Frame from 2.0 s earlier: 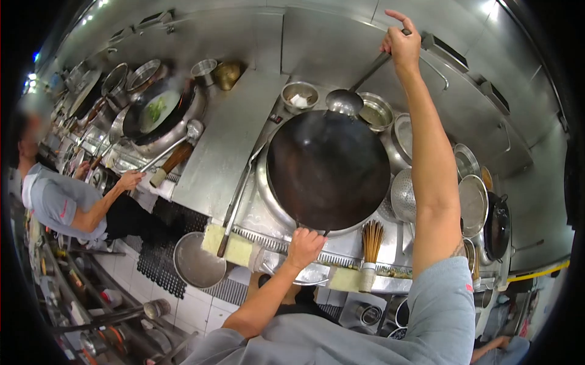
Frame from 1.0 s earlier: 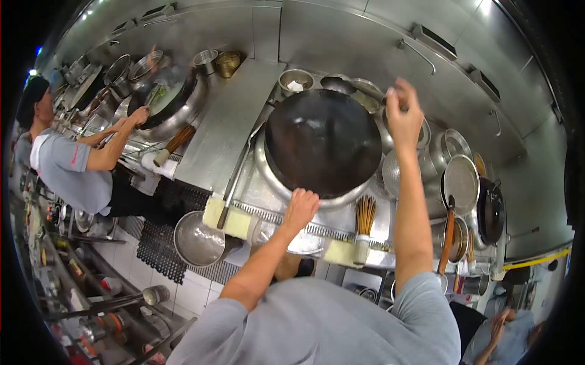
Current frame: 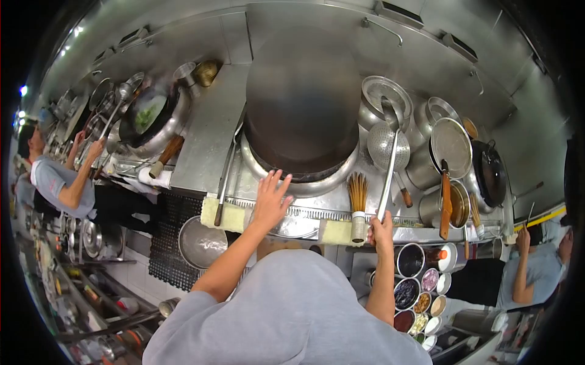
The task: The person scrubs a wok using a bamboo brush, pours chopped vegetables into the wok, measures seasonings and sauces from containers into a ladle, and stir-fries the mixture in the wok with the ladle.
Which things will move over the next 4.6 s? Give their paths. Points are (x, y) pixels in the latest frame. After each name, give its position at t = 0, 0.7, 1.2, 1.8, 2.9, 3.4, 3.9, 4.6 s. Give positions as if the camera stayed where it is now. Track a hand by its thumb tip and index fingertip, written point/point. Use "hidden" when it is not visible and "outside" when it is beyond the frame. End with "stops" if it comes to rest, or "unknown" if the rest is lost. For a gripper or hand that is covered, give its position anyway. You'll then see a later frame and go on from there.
long-handled steel ladle: (393, 157) (393, 164) (416, 164) (474, 232) (397, 178) (318, 161) (310, 171) (310, 171)
left hand: (289, 197)/(289, 178) (281, 201)/(281, 184) (300, 202)/(301, 180) (303, 202)/(308, 182) (304, 203)/(305, 182) (296, 207)/(300, 186) (303, 217)/(309, 197) (255, 313)/(254, 305)
right hand: (376, 214)/(379, 209) (376, 225)/(383, 219) (385, 228)/(395, 221) (459, 256)/(460, 255) (407, 216)/(398, 208) (323, 210)/(330, 189) (424, 276)/(427, 270) (432, 282)/(435, 278)

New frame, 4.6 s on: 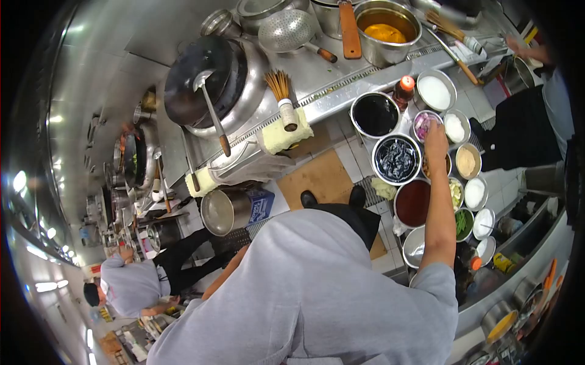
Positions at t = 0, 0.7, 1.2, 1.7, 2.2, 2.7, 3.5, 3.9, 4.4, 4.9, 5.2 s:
handful of chopped shallots: hidden hidden hidden (442, 124) (276, 64) (193, 84) (193, 84) (193, 84) (193, 84) hidden hidden
left hand: (257, 248)/(256, 241) (268, 229)/(266, 222) (266, 233)/(266, 228) (261, 229)/(259, 222) (253, 229)/(253, 224) (254, 245)/(256, 243) (288, 158)/(281, 152) (295, 156)/(288, 153) (283, 164)/(278, 156) (304, 171)/(303, 153) (302, 173)/(310, 162)
right hand: (431, 130)/(433, 122) (427, 129)/(428, 121) (428, 129)/(428, 122) (438, 120)/(437, 118) (240, 73)/(244, 65) (190, 90)/(197, 74) (367, 261)/(369, 256) (365, 264)/(365, 262) (353, 253)/(350, 257) (335, 280)/(341, 277) (334, 290)/(342, 288)

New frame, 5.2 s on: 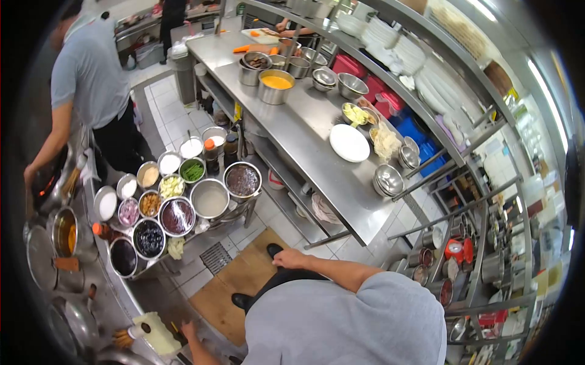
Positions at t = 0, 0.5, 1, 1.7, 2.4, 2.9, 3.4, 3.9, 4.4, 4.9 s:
small steel bowl: (356, 116) (356, 116) (356, 114) (313, 107) outside hidden outside (263, 126) (387, 178) (387, 178)
chopped cabbage and carrots: (356, 114) (356, 114) (357, 114) (314, 107) outside outside stops
left hand: (196, 322)/(187, 316) (246, 293)/(239, 293) (253, 279)/(247, 280) (262, 298)/(254, 298) (283, 364)/(280, 364) (316, 343)/(312, 346) outside (244, 341)/(240, 338) (229, 314)/(224, 311) (283, 345)/(280, 346)
right hand: (277, 264)/(273, 257) (353, 141)/(355, 134) (361, 125)/(362, 123) (325, 123)/(324, 118) outside unknown

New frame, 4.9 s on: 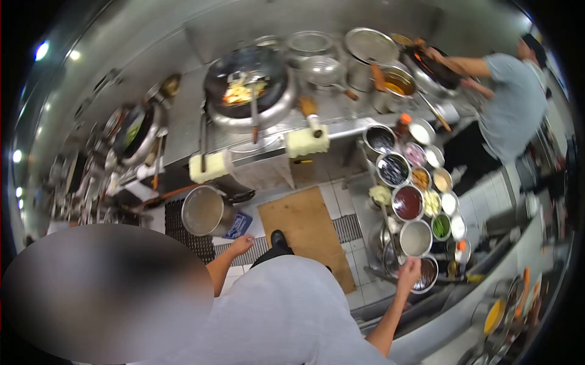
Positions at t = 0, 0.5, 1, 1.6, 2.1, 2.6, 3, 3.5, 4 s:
long-handled steel ladle: (254, 105) (254, 105) (235, 81) (194, 190) (197, 202) (176, 183) (194, 96) (247, 81) (261, 73)
left hand: (253, 244)/(253, 240) (242, 274)/(242, 272) (227, 279)/(227, 279) (243, 282)/(242, 281) (287, 303)/(287, 303) (235, 281)/(234, 280) (237, 258)/(236, 256) (236, 259)/(236, 257) (231, 233)/(233, 232)
right hand: (407, 259)/(407, 259) (270, 127)/(272, 125) (241, 114)/(246, 117) (221, 196)/(217, 190) (212, 203)/(213, 203) (201, 174)/(195, 183) (216, 102)/(209, 106) (263, 98)/(265, 93) (271, 101)/(275, 86)

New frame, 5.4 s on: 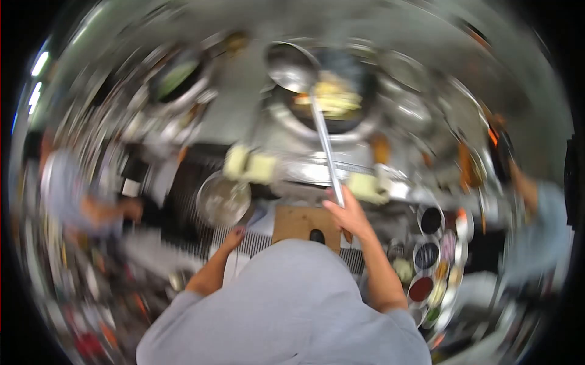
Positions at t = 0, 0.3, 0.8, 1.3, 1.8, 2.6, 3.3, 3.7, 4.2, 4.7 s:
long-handled steel ladle: (317, 114) (229, 198) (227, 209) (216, 215) (269, 134) (422, 139) (481, 218) (440, 250) (433, 253) (447, 265)
left hand: (244, 234)/(244, 229) (243, 289)/(242, 285) (265, 316)/(263, 312) (234, 289)/(233, 285) (243, 270)/(243, 263) (265, 234)/(265, 231) (352, 198)/(354, 201) (297, 227)/(297, 228) (273, 244)/(273, 245) (263, 260)/(263, 260)
right hand: (326, 203)/(329, 189) (263, 225)/(261, 215) (237, 217)/(239, 218) (245, 223)/(238, 227) (306, 169)/(288, 165) (402, 194)/(407, 183) (441, 247)/(447, 243) (409, 277)/(414, 273) (405, 281)/(414, 276) (417, 290)/(421, 285)

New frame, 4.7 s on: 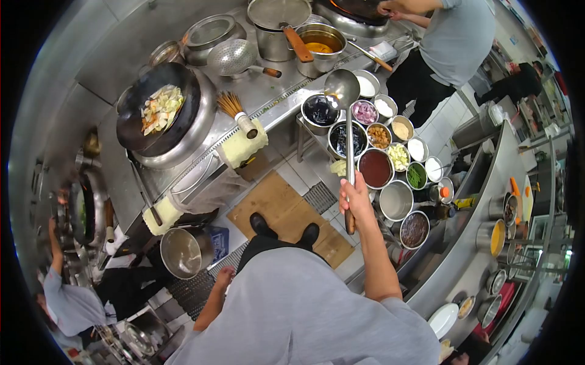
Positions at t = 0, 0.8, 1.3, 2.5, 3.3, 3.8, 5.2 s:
long-handled steel ladle: (349, 132) (159, 104) (140, 100) (264, 110) (355, 177) (349, 173) (155, 99)
left hand: (233, 269)/(234, 268) (209, 252)/(212, 251) (177, 222)/(175, 218) (155, 151)/(149, 140) (215, 228)/(213, 216) (209, 214)/(209, 204) (157, 207)/(158, 201)
right hand: (343, 181)/(345, 173) (173, 135)/(178, 129) (159, 117)/(156, 103) (256, 186)/(260, 171) (341, 216)/(348, 207) (345, 212)/(340, 200) (176, 122)/(176, 105)

